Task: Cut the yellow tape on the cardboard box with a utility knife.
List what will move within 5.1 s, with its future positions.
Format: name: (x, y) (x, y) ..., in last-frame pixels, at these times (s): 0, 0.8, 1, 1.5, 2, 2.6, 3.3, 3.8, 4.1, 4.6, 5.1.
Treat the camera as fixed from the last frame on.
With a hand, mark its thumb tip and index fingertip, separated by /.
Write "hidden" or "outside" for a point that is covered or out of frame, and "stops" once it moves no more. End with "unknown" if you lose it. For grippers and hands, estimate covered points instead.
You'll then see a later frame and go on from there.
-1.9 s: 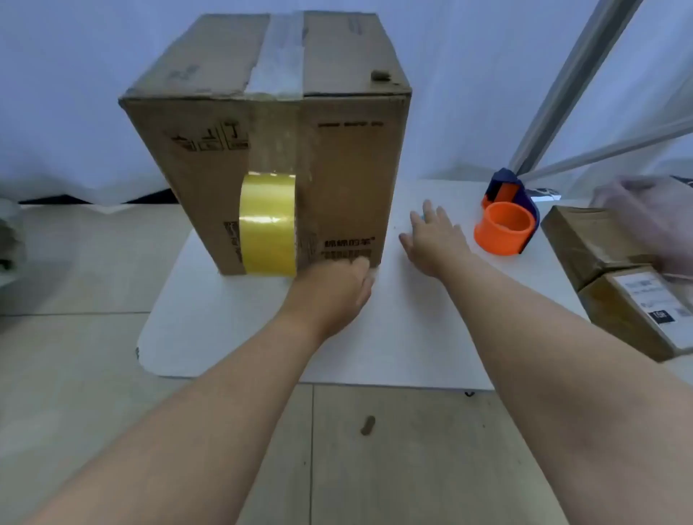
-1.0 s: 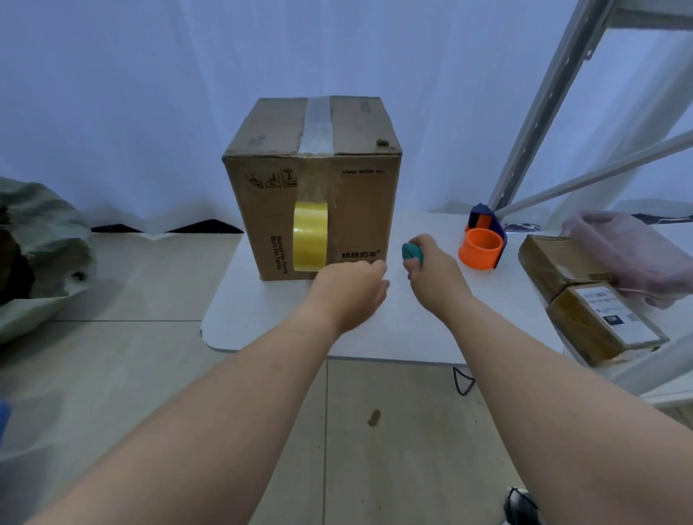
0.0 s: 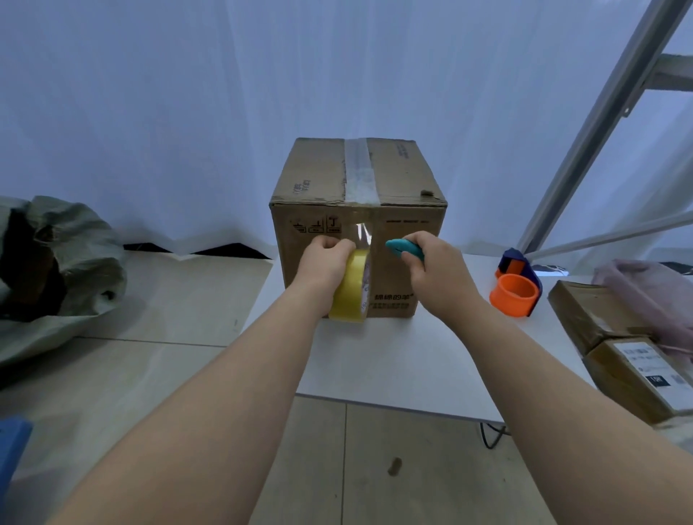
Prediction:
yellow tape roll: (351, 286) (338, 299) (340, 302) (341, 300) (340, 315) (341, 314) (342, 317) (348, 321) (348, 322) (344, 321) (338, 328)
teal utility knife: (405, 248) (372, 243) (374, 242) (369, 242) (372, 239) (360, 262) (339, 267) (346, 251) (337, 271) (341, 272) (362, 280)
left hand: (352, 239)/(346, 243) (339, 246)/(333, 254) (340, 247)/(334, 256) (339, 251)/(343, 259) (346, 262)/(339, 269) (331, 266)/(333, 268) (331, 269)/(328, 269) (336, 271)/(333, 276) (327, 271)/(334, 274) (325, 272)/(333, 278) (324, 278)/(329, 283)
right hand: (401, 251)/(397, 240) (373, 243)/(364, 224) (371, 243)/(367, 223) (360, 245)/(363, 235) (364, 236)/(363, 227) (360, 264)/(354, 255) (344, 270)/(350, 262) (344, 255)/(350, 245) (340, 272)/(345, 259) (354, 273)/(351, 261) (367, 274)/(371, 266)

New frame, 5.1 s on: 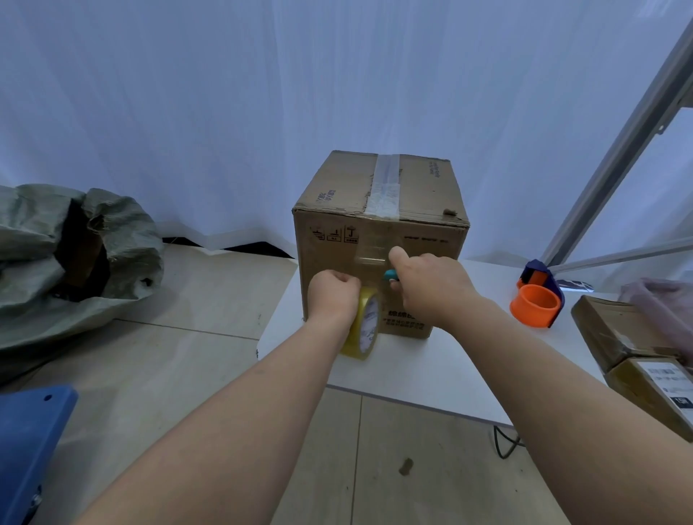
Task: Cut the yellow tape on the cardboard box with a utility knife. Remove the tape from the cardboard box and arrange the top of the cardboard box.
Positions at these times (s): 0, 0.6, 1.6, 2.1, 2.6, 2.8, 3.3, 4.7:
yellow tape roll: (363, 323) (433, 368) (492, 338) (478, 334) stops
teal utility knife: (391, 276) (510, 293) (538, 374) (540, 371) stops
left hand: (352, 274)/(356, 280) (456, 338)/(455, 328) (491, 340)/(507, 316) (460, 313)/(466, 290) (346, 264)/(346, 237) (355, 241)/(355, 199) (387, 221)/(366, 213) (386, 268)/(376, 207)
right hand: (393, 273)/(398, 265) (499, 293)/(503, 292) (537, 364)/(551, 363) (500, 297)/(496, 286) (380, 250)/(390, 268) (378, 245)/(383, 266) (378, 258)/(378, 280) (418, 251)/(420, 265)

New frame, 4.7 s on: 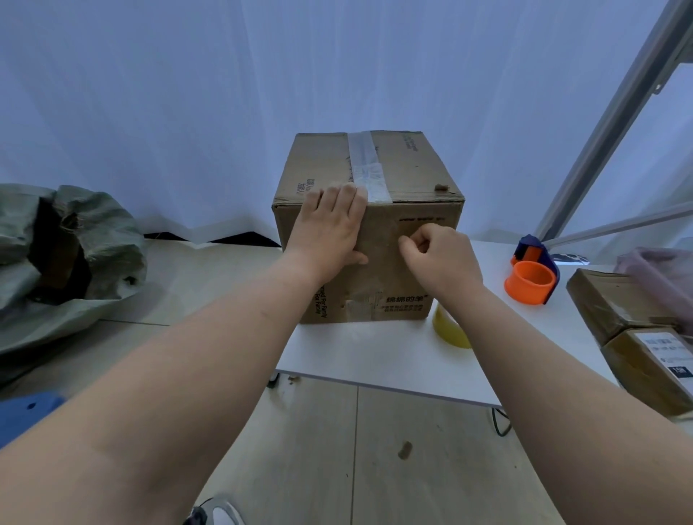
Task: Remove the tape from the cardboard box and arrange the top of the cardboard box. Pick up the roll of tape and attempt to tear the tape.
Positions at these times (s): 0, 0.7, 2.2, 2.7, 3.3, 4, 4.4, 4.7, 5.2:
yellow tape roll: (454, 328) (454, 328) (454, 328) (454, 328) (454, 328) (467, 323) (487, 310) (489, 305) (488, 311)
left hand: (371, 253)/(357, 188) (370, 264)/(355, 192) (359, 245)/(348, 193) (347, 234)/(346, 176) (466, 291)/(460, 259) (467, 329)/(462, 337) (490, 304)/(481, 308) (495, 288)/(492, 290) (507, 291)/(499, 265)
right hand: (404, 233)/(406, 248) (375, 233)/(382, 186) (365, 223)/(388, 191) (423, 248)/(420, 187) (533, 301)/(526, 275) (491, 350)/(511, 309) (509, 295)/(506, 284) (522, 280)/(515, 279) (523, 284)/(515, 280)

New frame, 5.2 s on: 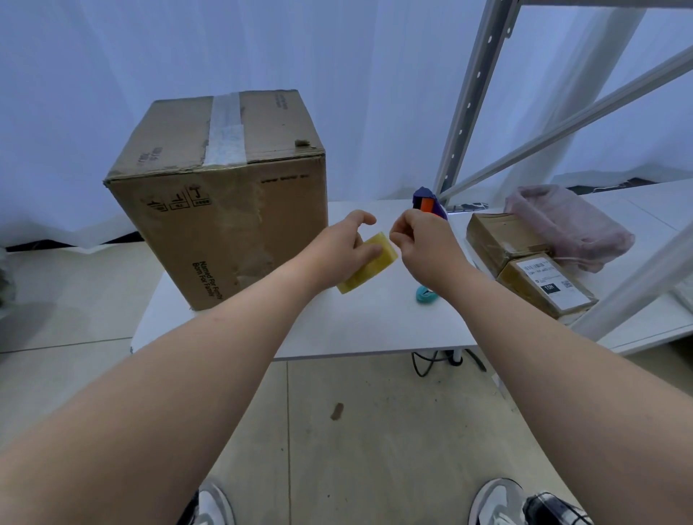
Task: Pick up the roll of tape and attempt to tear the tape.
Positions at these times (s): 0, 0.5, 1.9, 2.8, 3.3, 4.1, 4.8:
yellow tape roll: (368, 264) (376, 270) (391, 263) (363, 262) (364, 265) (367, 260) (359, 262)
left hand: (381, 242)/(375, 218) (383, 235)/(383, 230) (394, 234)/(395, 214) (375, 234)/(369, 223) (380, 235)/(372, 225) (373, 220)/(370, 226) (372, 215)/(364, 219)
right hand: (397, 233)/(390, 231) (402, 209)/(402, 217) (414, 201)/(408, 207) (398, 186)/(393, 193) (392, 191)/(398, 166) (376, 184)/(382, 183) (385, 189)/(378, 187)

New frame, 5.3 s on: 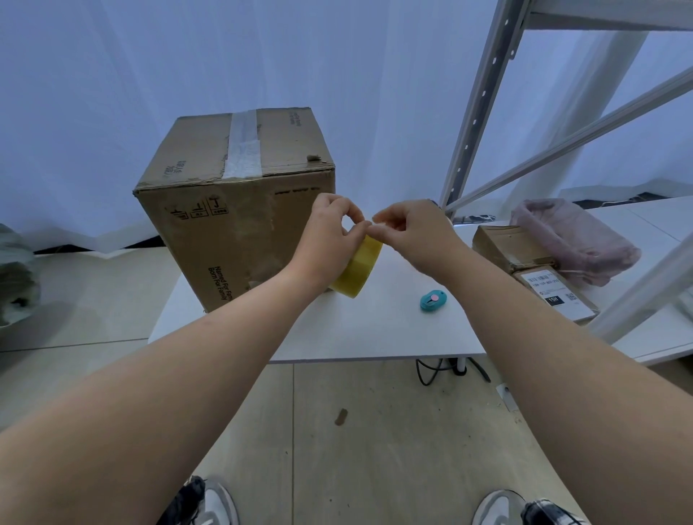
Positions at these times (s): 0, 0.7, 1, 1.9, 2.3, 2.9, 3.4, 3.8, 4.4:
yellow tape roll: (357, 265) (367, 252) (363, 256) (366, 249) (379, 265) (379, 263) (387, 271) (385, 237) (348, 245)
left hand: (368, 221)/(364, 223) (385, 235)/(374, 215) (376, 235)/(365, 216) (378, 230)/(369, 219) (388, 232)/(379, 229) (384, 236)/(383, 232) (375, 238)/(368, 249) (382, 219)/(398, 203) (378, 244)/(385, 247)
right hand: (366, 221)/(372, 214) (392, 218)/(382, 223) (383, 217)/(374, 229) (370, 237)/(375, 231) (396, 221)/(383, 224) (390, 225)/(391, 218) (415, 217)/(421, 210) (428, 246)/(426, 238) (435, 261)/(432, 258)

